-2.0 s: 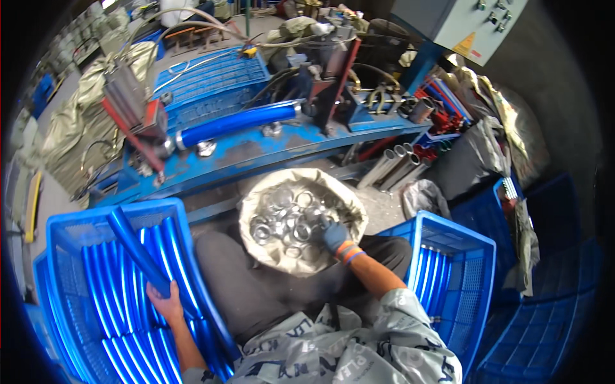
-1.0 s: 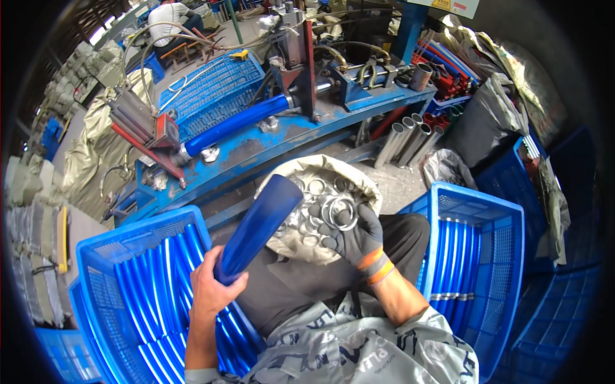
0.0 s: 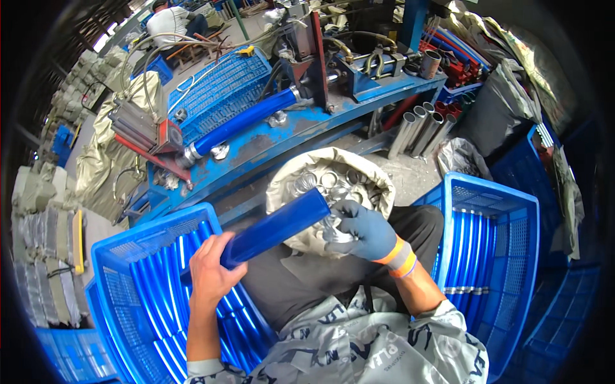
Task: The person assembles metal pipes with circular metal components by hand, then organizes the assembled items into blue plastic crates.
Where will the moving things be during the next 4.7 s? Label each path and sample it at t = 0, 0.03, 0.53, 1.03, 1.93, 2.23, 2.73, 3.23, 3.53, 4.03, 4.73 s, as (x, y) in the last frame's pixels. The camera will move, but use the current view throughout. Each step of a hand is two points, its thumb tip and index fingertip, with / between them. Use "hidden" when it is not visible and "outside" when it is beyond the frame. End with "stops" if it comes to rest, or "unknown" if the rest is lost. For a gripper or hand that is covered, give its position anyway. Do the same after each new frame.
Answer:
blue metal pipe: (242, 121) (242, 121) (242, 121) (242, 121) (242, 121) (242, 121) (242, 121) (242, 121) (231, 120) (253, 92) (445, 165)
blue metal pipe: (261, 236) (262, 239) (266, 250) (264, 255) (188, 242) (235, 249) (239, 254) (232, 239) (207, 243) (210, 218) (241, 116)
silver metal ring: (334, 221) (334, 223) (336, 225) (336, 225) (116, 193) (144, 258) (153, 270) (167, 265) (154, 278) (154, 252) (188, 153)
silver metal ring: (336, 235) (337, 237) (349, 229) (345, 240) (344, 225) (328, 236) (324, 236) (294, 215) (267, 211) (278, 189) (296, 93)
left hand: (242, 259)/(232, 237) (241, 260)/(233, 237) (240, 274)/(236, 245) (239, 279)/(235, 248) (235, 266)/(216, 242) (222, 257)/(221, 238) (233, 260)/(232, 244) (215, 245)/(225, 231) (190, 254)/(205, 240) (197, 227)/(206, 219) (235, 111)/(242, 124)
right hand: (334, 249)/(338, 232) (335, 250)/(340, 233) (348, 234)/(333, 200) (336, 249)/(333, 204) (350, 220)/(344, 220) (334, 255)/(327, 225) (325, 258)/(322, 213) (318, 193)/(313, 169) (252, 120)/(252, 101) (270, 118)/(269, 91) (379, 197)/(393, 170)

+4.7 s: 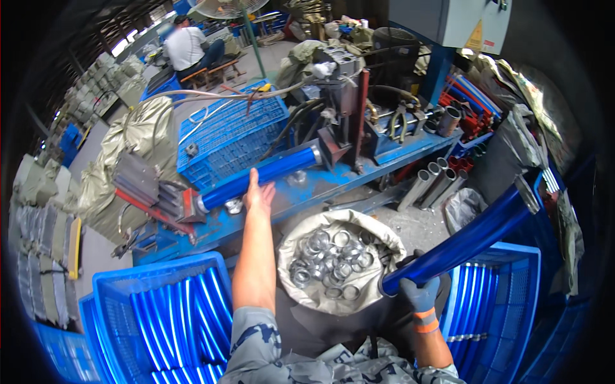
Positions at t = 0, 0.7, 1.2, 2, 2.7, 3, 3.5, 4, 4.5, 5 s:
blue metal pipe: (461, 246) (517, 313) (435, 382) (461, 371) hidden hidden hidden hidden hidden hidden
blue metal pipe: hidden hidden hidden hidden (181, 342) (187, 343) (228, 319) (287, 355) stops
silver metal ring: hidden hidden hidden hidden hidden hidden (356, 287) (360, 323) (366, 328) (355, 320)
left hand: (253, 170)/(259, 181) (243, 251)/(242, 247) (251, 259)/(246, 254) (275, 281)/(268, 274) (218, 311)/(205, 308) (203, 333)/(188, 330) (231, 337)/(212, 319) (265, 358)/(257, 336) (258, 364)/(256, 341) (264, 359)/(263, 335)
right hand: (399, 282)/(414, 254) (490, 342)/(501, 335) outside (465, 347)/(474, 344) (361, 267)/(358, 256) (360, 266)/(358, 258) (379, 281)/(368, 276) (370, 332)/(363, 288) (368, 345)/(363, 280) (358, 342)/(352, 299)

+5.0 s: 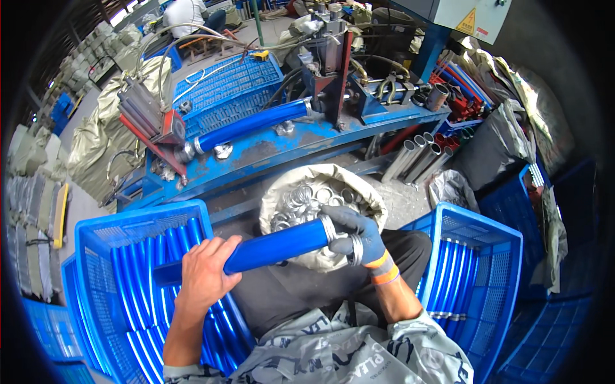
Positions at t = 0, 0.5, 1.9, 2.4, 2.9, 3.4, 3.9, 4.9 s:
blue metal pipe: (252, 123) (252, 123) (252, 123) (248, 125) (358, 114) (424, 213) (446, 217) (410, 355)
blue metal pipe: (259, 252) (204, 248) (231, 243) (201, 243) (236, 179) (254, 117) (243, 119) (243, 119)
silver metal ring: (197, 146) (197, 146) (197, 146) (197, 146) (390, 85) (495, 197) (532, 178) hidden
silver metal ring: (308, 107) (308, 107) (308, 107) (304, 109) (325, 163) (349, 227) (364, 238) hidden
silver metal ring: (328, 228) (104, 227) (149, 262) (144, 278) (164, 202) (194, 143) (181, 143) (181, 143)
silver metal ring: (357, 250) (337, 221) (306, 223) (264, 211) (308, 162) (310, 104) (298, 99) (298, 99)
left hand: (237, 272)/(239, 240) (215, 254)/(208, 233) (211, 250)/(222, 236) (185, 258)/(197, 244) (223, 188)/(230, 183) (249, 111)/(254, 118) (285, 152)/(289, 141) outside
right hand: (330, 252)/(326, 208) (338, 221)/(335, 224) (316, 229)/(310, 201) (269, 113)/(268, 98) (322, 134)/(331, 119) (359, 222)/(378, 199) (382, 234)/(408, 207) (400, 375)/(409, 369)

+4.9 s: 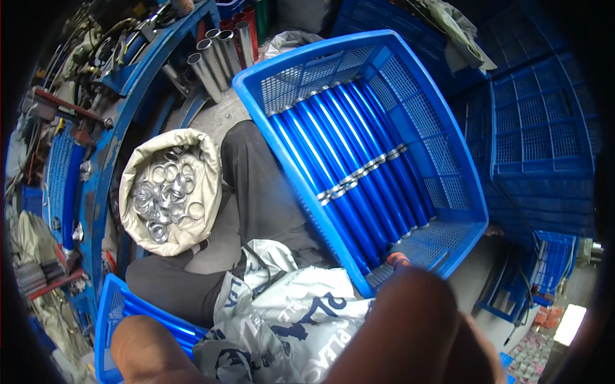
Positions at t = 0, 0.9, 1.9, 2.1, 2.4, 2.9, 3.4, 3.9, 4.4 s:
blue metal pipe: hidden hidden (146, 369) (143, 359) (124, 378) (135, 266) (114, 279) (119, 296) (82, 294)
blue metal pipe: hidden hidden (147, 359) (144, 348) (125, 367) (154, 267) (158, 272) stops
silver metal ring: hidden hidden hidden hidden hidden (141, 227) (124, 218) (117, 243) (53, 244)
silver metal ring: hidden hidden hidden hidden hidden (159, 219) (157, 223) (144, 245) (171, 207)
left hand: outside (80, 337)/(83, 335) (167, 366)/(151, 377) (163, 358)/(146, 371) (148, 369)/(129, 379) (162, 296)/(129, 273) (118, 324)/(96, 301) (125, 340)/(103, 317) (110, 328)/(93, 316)
right hand: (378, 256)/(382, 245) (184, 212)/(172, 196) (180, 190)/(175, 183) (184, 183)/(177, 176) (164, 180)/(166, 178) (144, 205)/(128, 215) (127, 237)/(120, 192) (132, 269)/(108, 222) (153, 214)/(153, 207)

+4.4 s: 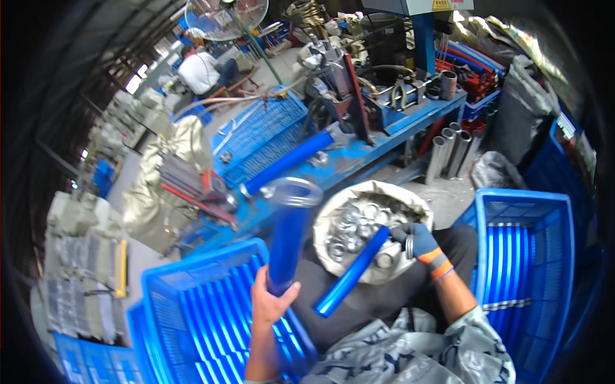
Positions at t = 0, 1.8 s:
blue metal pipe: (286, 245) (271, 253)
silver metal ring: (295, 193) (214, 277)
silver metal ring: (409, 246) (321, 220)
left hand: (297, 286)/(280, 266) (251, 260)/(261, 247)
right hand: (394, 241)/(393, 236) (329, 220)/(323, 193)

